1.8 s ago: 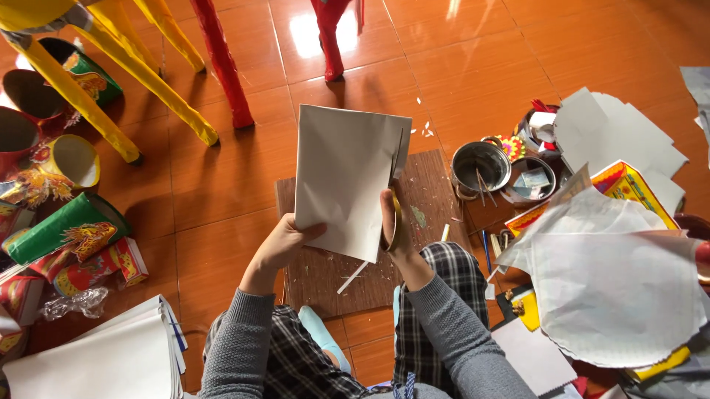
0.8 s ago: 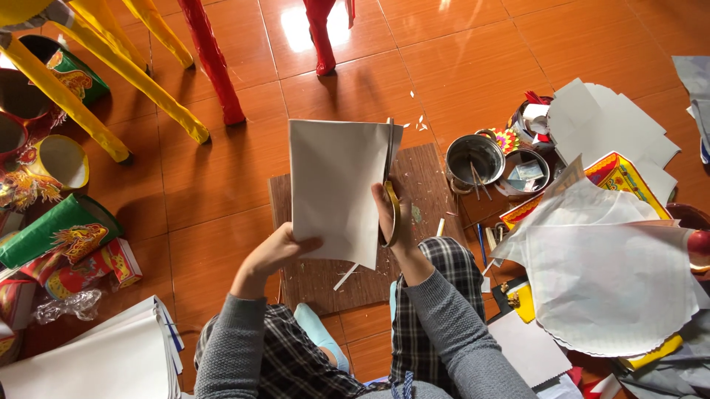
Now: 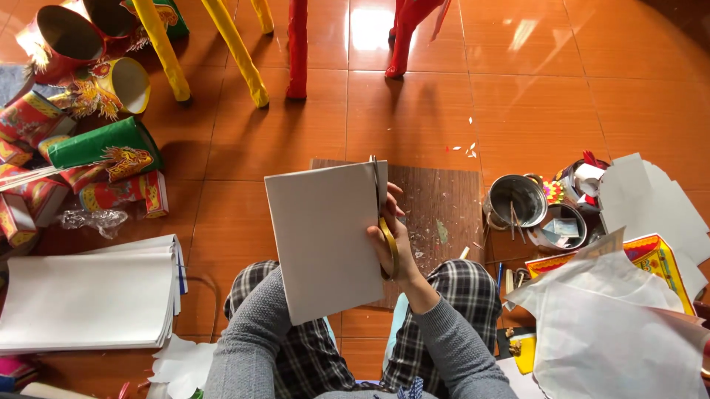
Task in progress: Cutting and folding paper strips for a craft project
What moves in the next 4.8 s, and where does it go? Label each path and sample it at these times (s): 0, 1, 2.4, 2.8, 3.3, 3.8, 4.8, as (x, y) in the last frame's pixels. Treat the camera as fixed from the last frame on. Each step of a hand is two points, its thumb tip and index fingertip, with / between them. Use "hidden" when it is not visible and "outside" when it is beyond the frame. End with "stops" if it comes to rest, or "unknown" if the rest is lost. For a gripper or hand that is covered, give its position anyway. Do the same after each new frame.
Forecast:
folded white paper sheet: (326, 239) (368, 256) stops
gold-handled scissors: (382, 219) (397, 227) (362, 216) (347, 212) (345, 217) stops
narrow white paper strip: hidden (314, 189) (293, 138) (308, 150) (305, 153) (302, 146) (315, 173)
left hand: (283, 200)/(284, 194) (317, 170)/(325, 171) (290, 134)/(300, 126) (307, 141)/(317, 136) (293, 137)/(308, 134) (296, 141)/(313, 141) (296, 143)/(316, 144)
right hand: (364, 227)/(368, 198) (383, 236)/(388, 225) (359, 227)/(350, 211) (337, 225)/(336, 209) (332, 228)/(337, 222) (335, 228)/(334, 220) (336, 231)/(334, 216)

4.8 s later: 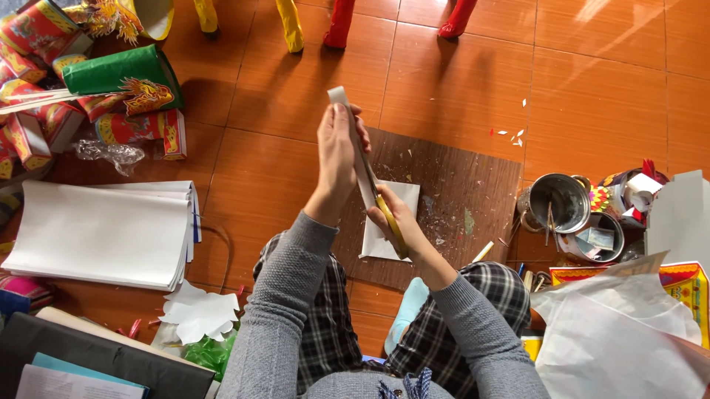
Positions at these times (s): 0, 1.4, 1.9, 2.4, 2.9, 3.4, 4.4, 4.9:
gold-handled scissors: (378, 197) (394, 187) (393, 187) (395, 188) (434, 177) (401, 192) (379, 187) (379, 196)
narrow white paper strip: (354, 142) (386, 153) (388, 156) (391, 160) (421, 132) (367, 126) (365, 119) (353, 116)
left hand: (338, 105)/(360, 110) (383, 123)/(378, 126) (389, 127)/(385, 129) (392, 131)/(388, 134) (410, 159)/(411, 160) (358, 101)/(370, 115) (356, 106)/(373, 116) (341, 99)/(356, 107)
right hand: (366, 207)/(364, 190) (376, 187)/(377, 180) (375, 187)/(378, 179) (377, 188)/(381, 179) (421, 170)/(415, 168) (394, 197)/(383, 189) (367, 199)/(369, 177) (365, 206)/(370, 196)

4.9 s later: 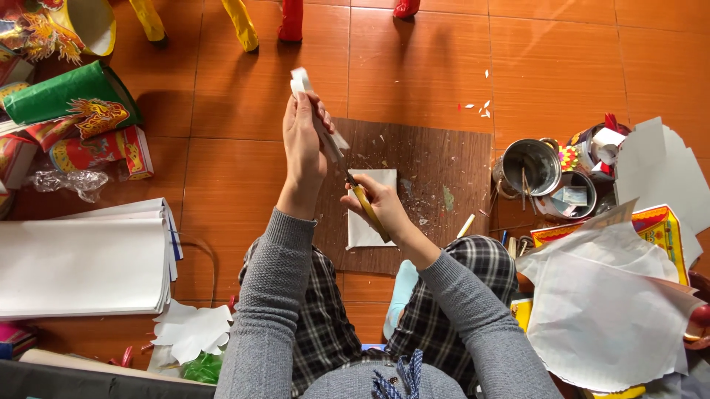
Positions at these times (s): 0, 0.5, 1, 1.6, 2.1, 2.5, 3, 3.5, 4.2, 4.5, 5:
gold-handled scissors: (355, 186) (354, 188) (355, 189) (354, 185) (356, 186) (372, 184) (370, 176) (372, 175) (435, 140) (466, 137) (474, 149)
narrow white paper strip: (315, 109) (301, 98) (320, 97) (339, 126) (343, 137) (347, 137) (358, 148) (359, 146) (402, 157) (397, 150) (248, 215)
left hand: (300, 92)/(317, 99) (296, 94)/(314, 101) (302, 95)/(316, 103) (314, 100)/(327, 108) (313, 102)/(329, 110) (335, 103)/(326, 103) (349, 111)/(346, 114) (353, 111)/(350, 115) (405, 158)/(395, 154) (372, 160)/(375, 157) (251, 232)/(249, 229)
right hand: (342, 197)/(346, 187) (340, 198)/(345, 180) (342, 200)/(349, 185) (347, 198)/(346, 175) (356, 188)/(352, 177) (364, 183)/(355, 169) (353, 183)/(357, 166) (356, 183)/(361, 169) (406, 157)/(413, 133) (438, 141)/(449, 124) (450, 150)/(454, 136)

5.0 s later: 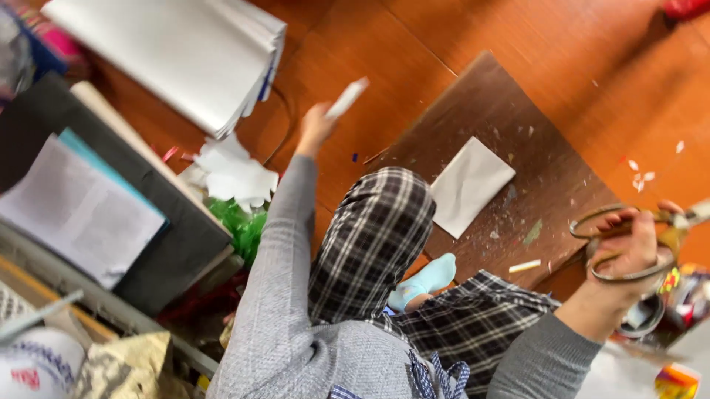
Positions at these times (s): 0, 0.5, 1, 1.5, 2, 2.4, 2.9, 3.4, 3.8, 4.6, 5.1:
folded white paper sheet: (469, 186) (469, 186) (469, 186) (469, 186) (467, 175) (484, 174) (696, 97) (667, 157) (654, 170) (574, 184) (530, 195)
gold-handled scissors: (663, 233) (666, 256) (501, 262) (503, 253) (503, 253) (503, 253) (503, 253) (503, 253) (503, 253) (503, 253) (521, 255)
narrow white paper strip: (346, 100) (321, 118) stops
left hand: (336, 118)/(335, 113) (369, 112)/(367, 97) (528, 178)/(542, 161) (456, 189)/(452, 174) (442, 199)/(433, 169) (467, 172)/(463, 162) (621, 117)/(622, 100) (609, 167)/(609, 153) (572, 176)/(545, 176) (552, 173)/(569, 175) (494, 190)/(505, 187)
right hand: (646, 217)/(662, 206) (636, 240)/(662, 228) (495, 266)/(509, 261) (480, 283)/(486, 279) (494, 326)/(497, 326) outside outside (700, 202)/(694, 190) outside/(702, 213) (600, 204)/(599, 204) (508, 264)/(521, 257)

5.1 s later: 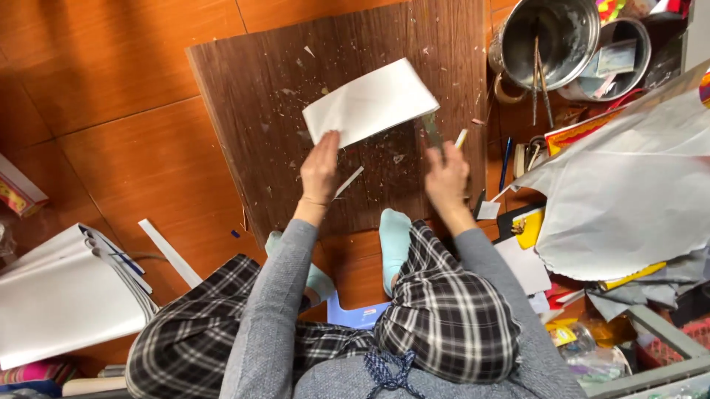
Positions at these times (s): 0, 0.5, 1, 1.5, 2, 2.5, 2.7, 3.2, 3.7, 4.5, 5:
folded white paper sheet: (371, 104) (382, 120) (379, 131) (372, 127) stops
gold-handled scissors: (436, 146) (478, 170) stops
left hand: (332, 146)/(337, 133) (358, 167)/(362, 157) (353, 170)/(356, 166) (335, 162)/(335, 162) (335, 155)/(332, 158) (334, 154)/(331, 155) (333, 151)/(329, 142) (353, 154)/(365, 134) (380, 168)/(386, 146) (376, 172)/(382, 149) (355, 184)/(339, 155)
right hand: (436, 163)/(435, 152) (374, 159)/(365, 154) (384, 161)/(379, 157) (414, 140)/(416, 142) (416, 135)/(417, 138) (412, 134)/(420, 138) (412, 132)/(420, 133) (410, 133)/(417, 119) (423, 131)/(421, 115) (371, 168)/(377, 139) (404, 162)/(413, 136)

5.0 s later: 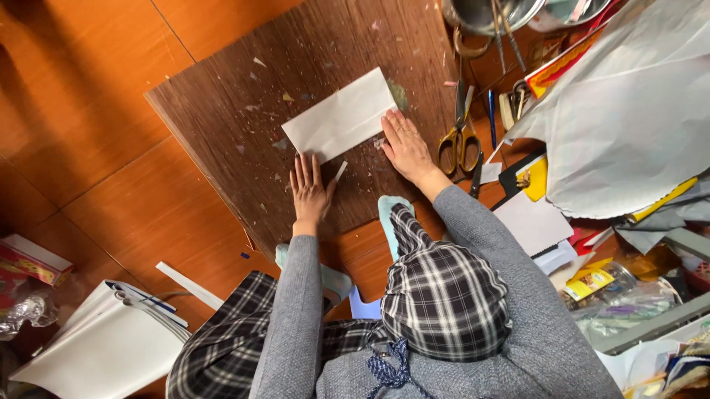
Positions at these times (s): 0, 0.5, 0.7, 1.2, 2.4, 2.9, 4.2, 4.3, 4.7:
folded white paper sheet: (339, 115) (338, 124) (337, 124) (282, 157) outside outside outside (6, 236) (79, 214)
gold-handled scissors: (459, 133) (459, 133) (459, 133) (459, 133) (301, 256) (280, 301) (271, 313) (267, 322) (272, 306)
left hand: (337, 180)/(314, 155) (322, 196)/(309, 167) (317, 205)/(302, 177) (306, 171)/(306, 176) outside outside (68, 306)/(106, 283) (83, 297)/(117, 276) (133, 282)/(156, 261)
right hand: (381, 145)/(381, 117) (381, 131)/(377, 121) (380, 127)/(376, 119) (364, 199)/(372, 191) (287, 323)/(263, 300) (258, 372)/(236, 311) (246, 382)/(248, 346) outside/(232, 344) (244, 371)/(247, 347)

